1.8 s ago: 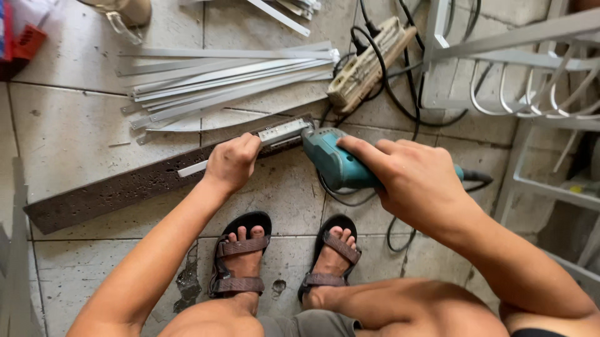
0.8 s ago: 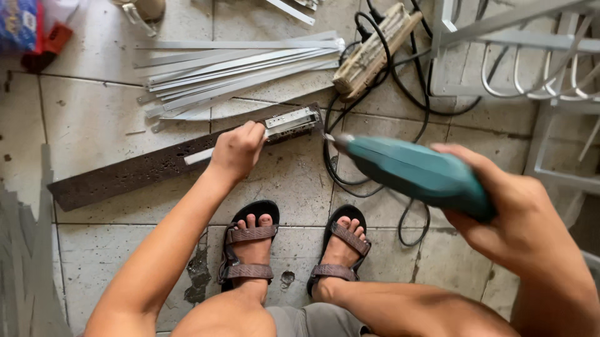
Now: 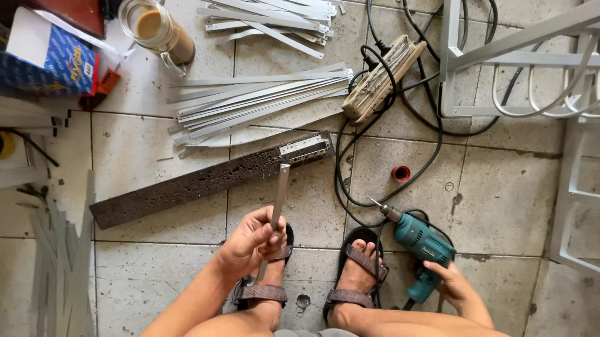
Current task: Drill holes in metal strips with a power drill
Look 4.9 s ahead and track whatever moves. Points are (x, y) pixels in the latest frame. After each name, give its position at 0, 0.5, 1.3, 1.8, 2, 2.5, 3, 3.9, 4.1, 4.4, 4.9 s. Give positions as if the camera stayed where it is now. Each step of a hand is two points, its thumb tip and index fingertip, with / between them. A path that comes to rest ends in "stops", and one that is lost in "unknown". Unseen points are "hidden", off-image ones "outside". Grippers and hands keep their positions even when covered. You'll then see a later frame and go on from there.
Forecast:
teal power drill: (422, 242) (412, 239) (412, 239) (412, 239) (412, 239) (412, 239) (412, 239) (420, 240) (424, 238) (458, 223) (363, 169)
short flat metal strip: (274, 223) (239, 158) (257, 239) (281, 235) (280, 234) (270, 203) (263, 170) (266, 162) stops
left hand: (272, 230)/(281, 229) (233, 158)/(250, 156) (311, 234)/(323, 221) (305, 220)/(315, 233) (306, 217)/(308, 233) (285, 201)/(288, 194) (274, 170)/(275, 166) (261, 164)/(269, 163) (263, 165)/(272, 161) stops
right hand: (425, 264)/(428, 244) (341, 218)/(330, 199) (329, 232)/(317, 231) (312, 221)/(312, 213) (314, 220)/(312, 214) (337, 185)/(335, 178) (381, 177)/(374, 168) (425, 256)/(432, 249) (433, 259)/(433, 256) (474, 262)/(483, 231) (423, 205)/(410, 154)

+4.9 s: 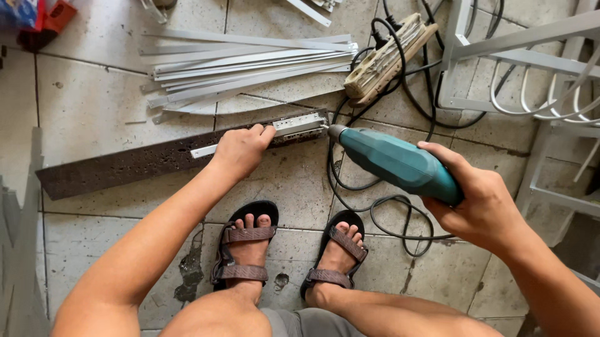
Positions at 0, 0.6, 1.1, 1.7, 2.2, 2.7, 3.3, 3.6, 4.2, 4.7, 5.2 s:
teal power drill: (398, 164) (388, 157) (371, 153) (364, 139) (369, 139) (368, 140) (367, 144) (368, 145) (371, 146) (371, 150) (368, 146)
dark wooden board with metal jig: (183, 154) (183, 154) (183, 154) (203, 178) (196, 171) (186, 160) (177, 149) stops
left hand: (252, 143)/(265, 136) (253, 142)/(267, 133) (256, 134)/(266, 133) (272, 142)/(269, 138) (272, 138)/(269, 138) (271, 133)/(266, 135) stops
right hand: (426, 199)/(424, 146) (421, 189)/(417, 140) (408, 181)/(378, 130) (406, 177)/(382, 124) (414, 179)/(385, 123) (416, 180)/(387, 126) (420, 186)/(386, 129) (419, 185)/(387, 130) (418, 184)/(388, 130) (421, 187)/(386, 133) (414, 180)/(382, 126)

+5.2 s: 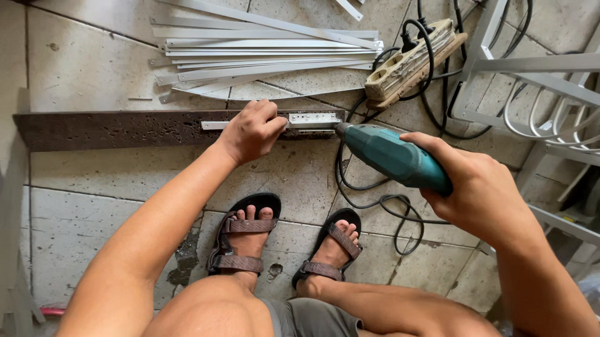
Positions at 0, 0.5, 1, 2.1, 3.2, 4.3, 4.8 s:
teal power drill: (392, 157) (393, 163) (420, 176) (388, 218) stops
short flat metal strip: (270, 124) (271, 124) (272, 124) (311, 218) outside outside outside
left hand: (283, 123)/(278, 125) (282, 123)/(277, 127) (282, 123)/(275, 128) (318, 214)/(315, 227) outside (38, 229)/outside (31, 236)/(24, 241)
right hand: (430, 195)/(406, 137) (425, 201)/(406, 145) (458, 221)/(447, 156) (400, 215)/(399, 205) (327, 240)/(324, 238) (323, 227)/(321, 225) (328, 227)/(325, 224)

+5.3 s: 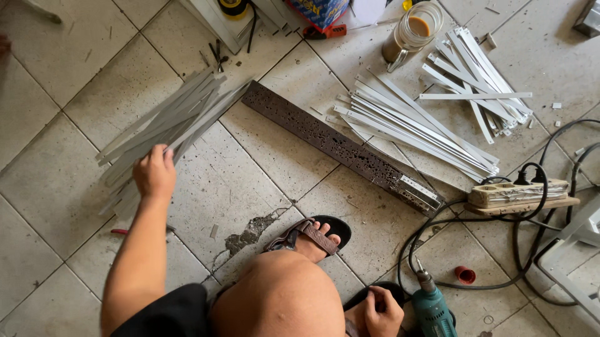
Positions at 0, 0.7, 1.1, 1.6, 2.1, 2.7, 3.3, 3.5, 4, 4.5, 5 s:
bunch of long grey metal strips: hidden (187, 139) (185, 142) (330, 182) (410, 235) (378, 230) (398, 246) (375, 254) (365, 251) (361, 253) (359, 252)
left hand: (169, 151)/(167, 149) (170, 167)/(170, 173) (167, 163)/(168, 162) (292, 205)/(282, 222) (343, 235)/(327, 235) (362, 231)/(358, 239) (389, 269)/(392, 247) (252, 145)/(244, 131) (178, 151)/(180, 150) (186, 141)/(185, 142) (182, 139)/(184, 138)
right hand: (372, 292)/(370, 288) (371, 292)/(369, 289) (372, 292)/(370, 288) (403, 262)/(411, 249) (516, 252)/(553, 231) (430, 245)/(436, 223) (412, 248)/(417, 246) (472, 261)/(475, 256) (458, 268)/(461, 264) (449, 273)/(451, 267) (445, 272)/(447, 266)

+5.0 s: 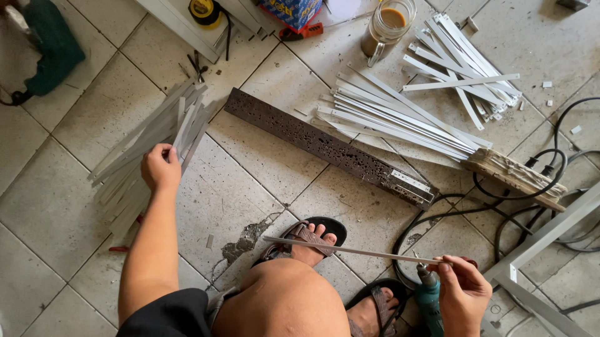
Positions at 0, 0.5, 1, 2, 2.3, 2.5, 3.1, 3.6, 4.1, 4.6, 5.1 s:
bunch of long grey metal strips: (354, 250) (353, 249) (352, 249) (388, 248) (393, 248) (393, 245) (412, 253) (420, 260) (423, 259) (422, 257) (415, 257)
pair of long grey metal strips: (175, 150) (179, 152) (181, 151) (388, 248) (393, 248) (393, 245) (412, 253) (420, 260) (423, 259) (422, 257) (415, 257)
left hand: (170, 151)/(172, 150) (180, 154)/(178, 153) (175, 150)/(175, 150) (381, 243)/(400, 243) (382, 244)/(399, 246) (383, 243)/(399, 248) (404, 255)/(415, 263) (409, 257)/(417, 270) (421, 258)/(422, 261) (428, 258)/(425, 262) (418, 263)/(421, 258)
right hand: (443, 264)/(444, 258) (441, 263)/(443, 257) (441, 262)/(443, 256) (432, 250)/(464, 237) (434, 249)/(456, 238) (434, 249)/(461, 238) (427, 255)/(436, 250) (429, 260)/(434, 256) (439, 263)/(440, 261) (430, 262)/(432, 261) (434, 262)/(436, 263)

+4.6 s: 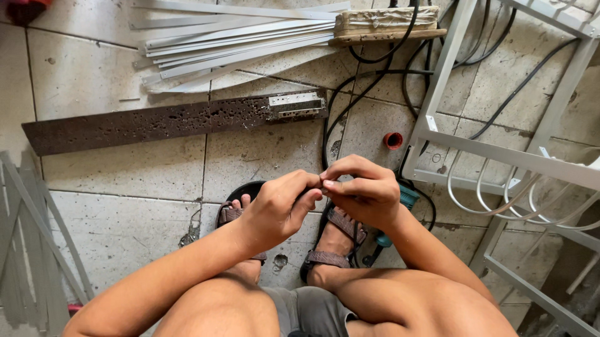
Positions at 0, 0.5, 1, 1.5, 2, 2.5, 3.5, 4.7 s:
bunch of long grey metal strips: (314, 190) (310, 193) (319, 189) (325, 193) (328, 193) (327, 196) (322, 185) (219, 159)
pair of long grey metal strips: (314, 190) (310, 193) (319, 189) (325, 193) (328, 193) (327, 196) (322, 185) (219, 159)
left hand: (318, 189)/(324, 191) (316, 197)/(318, 188) (320, 195)/(325, 186) (327, 198)/(330, 190) (328, 198)/(330, 195) (326, 201)/(327, 201) (324, 191)/(325, 192) (263, 149)/(268, 139)
right hand: (325, 189)/(324, 189) (330, 186)/(331, 186) (329, 186)/(332, 186) (329, 190)/(331, 193) (331, 192)/(334, 194) (329, 196)/(333, 195) (325, 188)/(329, 182) (345, 138)/(343, 133)

